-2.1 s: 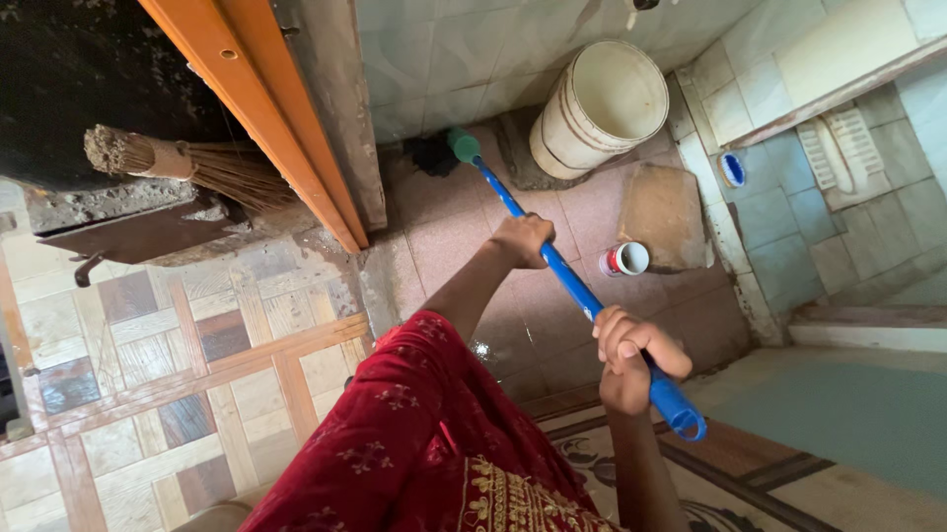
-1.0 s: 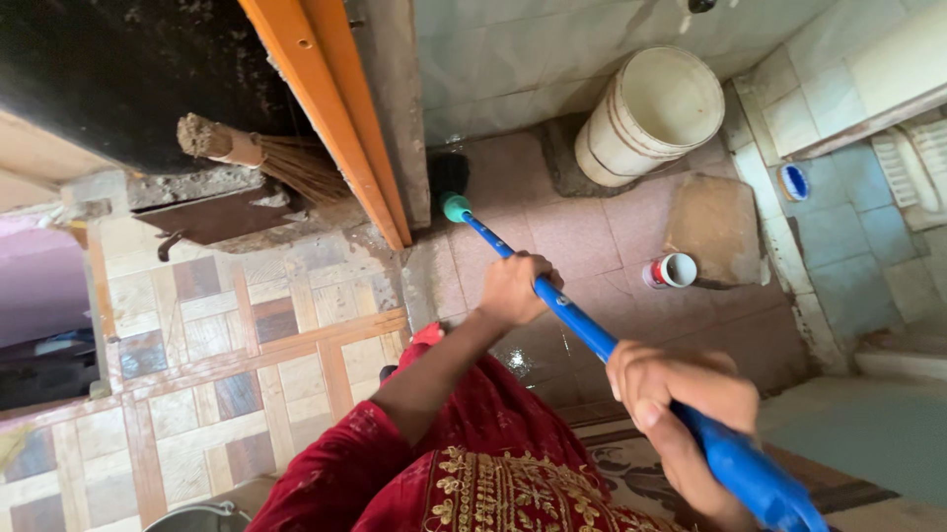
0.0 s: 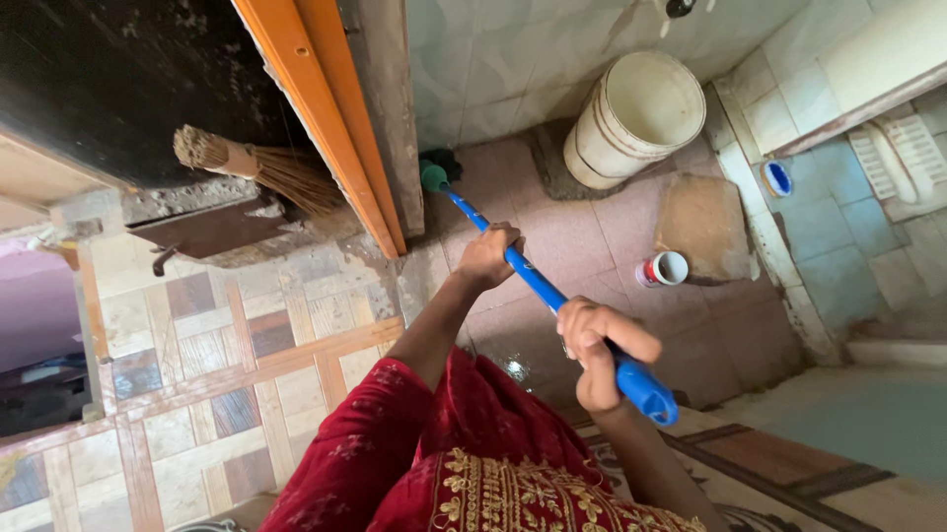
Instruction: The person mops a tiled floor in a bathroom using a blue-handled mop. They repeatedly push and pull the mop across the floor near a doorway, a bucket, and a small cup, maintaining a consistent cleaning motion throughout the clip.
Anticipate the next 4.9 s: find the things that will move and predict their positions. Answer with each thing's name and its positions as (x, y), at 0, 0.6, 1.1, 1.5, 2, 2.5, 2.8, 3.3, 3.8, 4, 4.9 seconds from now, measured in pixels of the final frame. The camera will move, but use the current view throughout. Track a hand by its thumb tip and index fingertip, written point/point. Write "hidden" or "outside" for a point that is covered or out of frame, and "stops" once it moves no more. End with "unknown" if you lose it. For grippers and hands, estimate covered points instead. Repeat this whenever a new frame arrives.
blue-handled string mop: (516, 260) (505, 271) (579, 278) (668, 290) (588, 276) (559, 233) (541, 230) (542, 244) (577, 257) (591, 284) (589, 268)
left hand: (521, 248)/(514, 251) (529, 254)/(515, 261) (584, 275)/(579, 270) (670, 295)/(667, 281) (602, 278)/(597, 271) (559, 235)/(554, 234) (540, 234)/(536, 233) (538, 242)/(535, 243) (572, 261)/(567, 251) (594, 288)/(588, 288) (598, 270)/(588, 262)
right hand: (588, 336)/(592, 341) (510, 366)/(509, 366) (743, 411)/(696, 396) (908, 461)/(884, 473) (679, 362)/(679, 357) (602, 298)/(611, 306) (588, 295)/(598, 305) (642, 308)/(643, 324) (747, 317)/(743, 311) (788, 342)/(800, 373) (856, 479)/(831, 478)

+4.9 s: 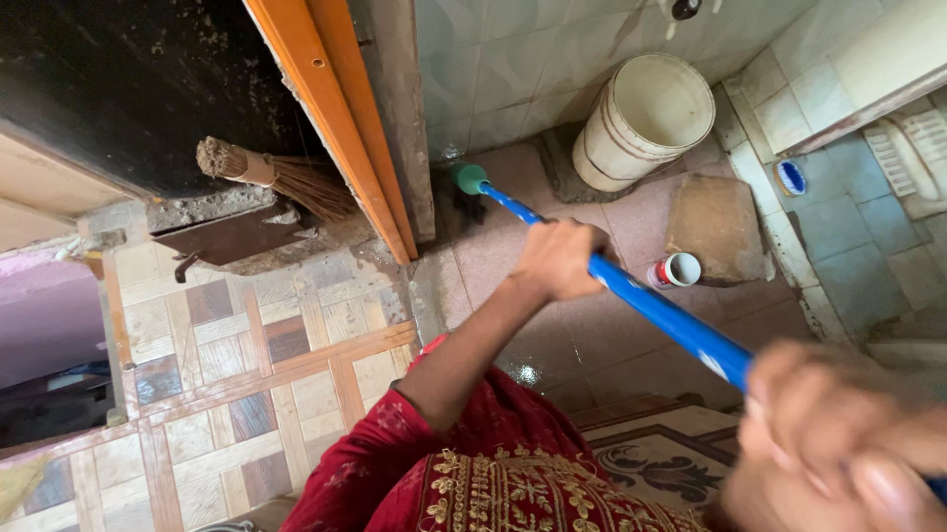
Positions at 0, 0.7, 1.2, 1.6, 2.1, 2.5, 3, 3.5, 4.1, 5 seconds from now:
blue-handled string mop: (601, 269) (530, 235) (542, 241) (562, 288) (574, 263) (531, 220) (534, 308) (505, 326) (672, 326) (633, 349)
left hand: (610, 272)/(600, 264) (538, 227)/(529, 221) (551, 237)/(540, 226) (575, 288)/(576, 283) (582, 252)/(576, 251) (545, 212)/(534, 209) (529, 294)/(525, 276) (526, 347)/(525, 326) (478, 271)/(484, 270) (642, 348)/(672, 340)
right hand: (875, 476)/(850, 476) (619, 274)/(631, 295) (661, 279)/(686, 291) (725, 361)/(758, 381) (631, 379)/(649, 387) (555, 266)/(582, 273) (515, 308)/(545, 310) (292, 329)/(327, 333) (559, 312)/(567, 302) (492, 369)/(493, 348)

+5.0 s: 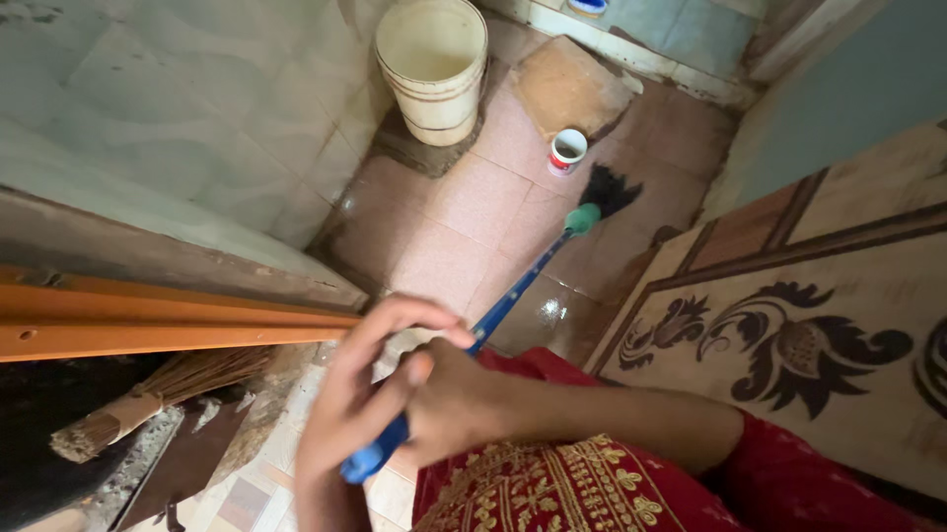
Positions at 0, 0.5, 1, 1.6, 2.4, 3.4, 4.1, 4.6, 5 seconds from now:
blue-handled string mop: (503, 307) (505, 261) (581, 234) (497, 281) (601, 220) (503, 305) (483, 315) (479, 306) (480, 287)
left hand: (429, 361)/(453, 328) (397, 286)/(393, 274) (488, 301)/(482, 264) (361, 296)/(352, 269) (443, 273)/(443, 259) (336, 334)/(380, 289) (356, 392)/(384, 351) (323, 347)/(343, 313) (327, 335)/(340, 283)
right hand: (398, 438)/(387, 417) (371, 330)/(377, 313) (491, 316)/(494, 307) (368, 390)/(370, 359) (510, 290)/(514, 281) (355, 370)/(354, 330) (344, 356)/(328, 346) (366, 379)/(363, 356) (358, 354)/(355, 326)

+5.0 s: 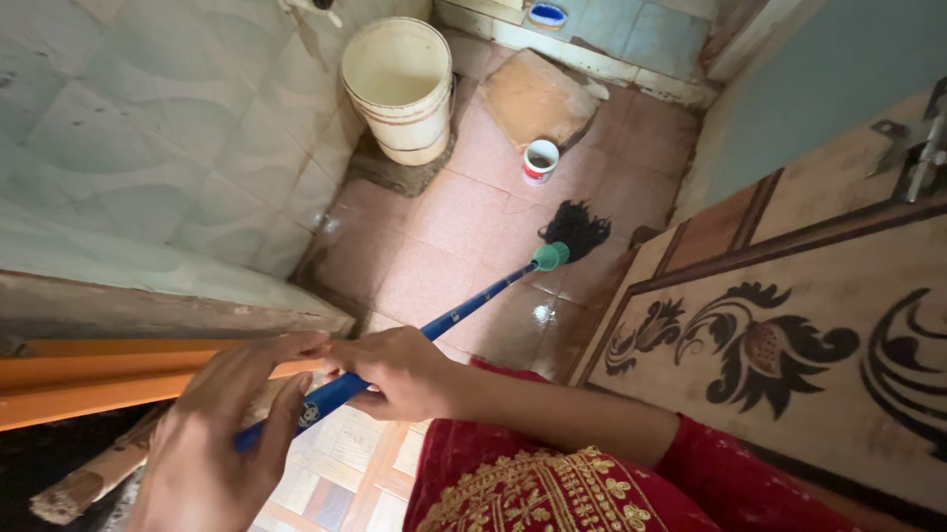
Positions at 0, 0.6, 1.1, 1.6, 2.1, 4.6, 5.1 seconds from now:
blue-handled string mop: (451, 318) (550, 246) (493, 309) (437, 343) (500, 312) (325, 358) (350, 377)
left hand: (296, 387)/(304, 334) (463, 338)/(475, 319) (386, 391)/(385, 335) (229, 399)/(216, 335) (396, 389)/(392, 374) outside/(11, 353) outside/(34, 434)
right hand: (339, 396)/(333, 368) (493, 299)/(493, 288) (407, 380)/(408, 363) (338, 401)/(336, 387) (436, 367)/(432, 359) (386, 349)/(408, 340) (378, 373)/(398, 370)

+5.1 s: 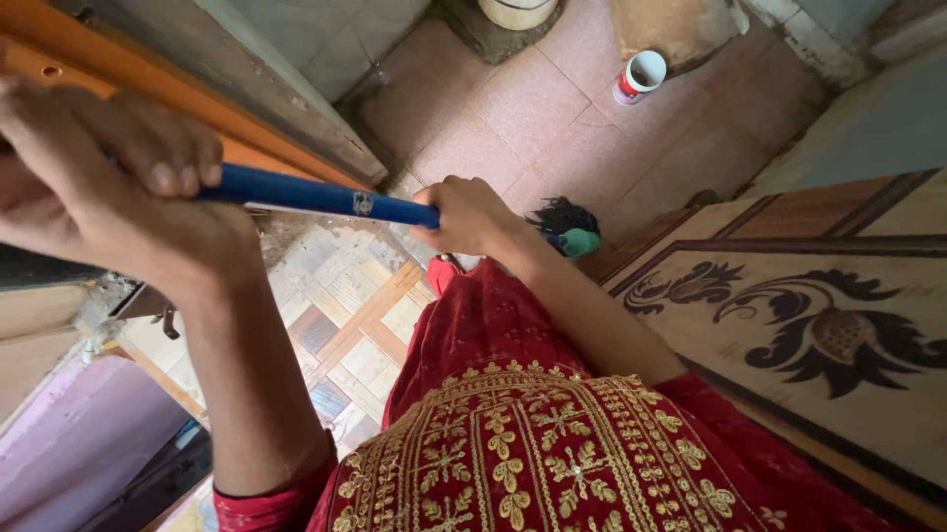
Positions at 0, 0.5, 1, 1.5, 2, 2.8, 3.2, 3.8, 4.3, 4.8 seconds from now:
blue-handled string mop: (407, 213) (513, 206) (445, 237) (366, 241) (284, 164) (572, 202) (502, 229) (540, 176) (543, 132) (461, 189)
left hand: (14, 109)/(99, 116) (356, 186)/(366, 178) (217, 252)/(274, 263) (390, 433)/(429, 435) outside/(26, 71) (420, 200)/(445, 197) (341, 203)/(427, 233) (615, 298)/(635, 318) (579, 214)/(581, 244) (241, 310)/(452, 332)
right hand: (417, 227)/(436, 233) (512, 217)/(517, 205) (440, 227)/(453, 235) (346, 216)/(365, 223) (311, 168)/(332, 178) (548, 213)/(549, 202) (490, 230)/(498, 228) (529, 173)/(533, 177) (538, 160)/(536, 153) (464, 255)/(471, 262)

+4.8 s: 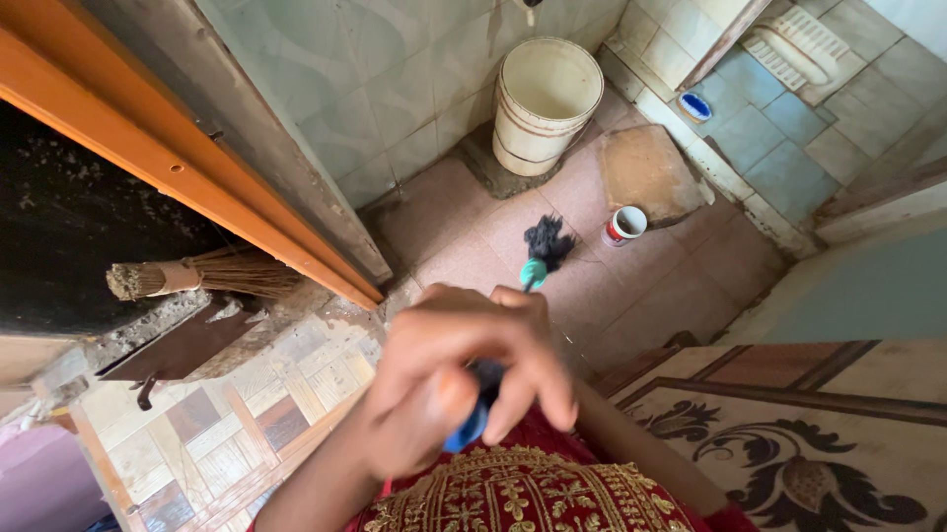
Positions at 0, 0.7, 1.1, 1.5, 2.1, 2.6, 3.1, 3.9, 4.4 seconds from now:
blue-handled string mop: (525, 293) (530, 263) (465, 304) (402, 311) (348, 306) (484, 313) (441, 301) (425, 319) (393, 286)
left hand: (469, 365)/(566, 406) (506, 346)/(516, 364) (438, 399)/(455, 414) (458, 405)/(465, 417) outside/(138, 231) (339, 293)/(382, 304) (327, 304)/(379, 336) (474, 375)/(497, 345) (280, 254)/(289, 242)
right hand: (494, 348)/(497, 355) (505, 280)/(520, 283) (449, 298)/(464, 302) (374, 312)/(387, 314) (354, 309)/(367, 316) (478, 314)/(482, 310) (426, 295)/(434, 300) (403, 337)/(403, 335) (395, 297)/(402, 305)

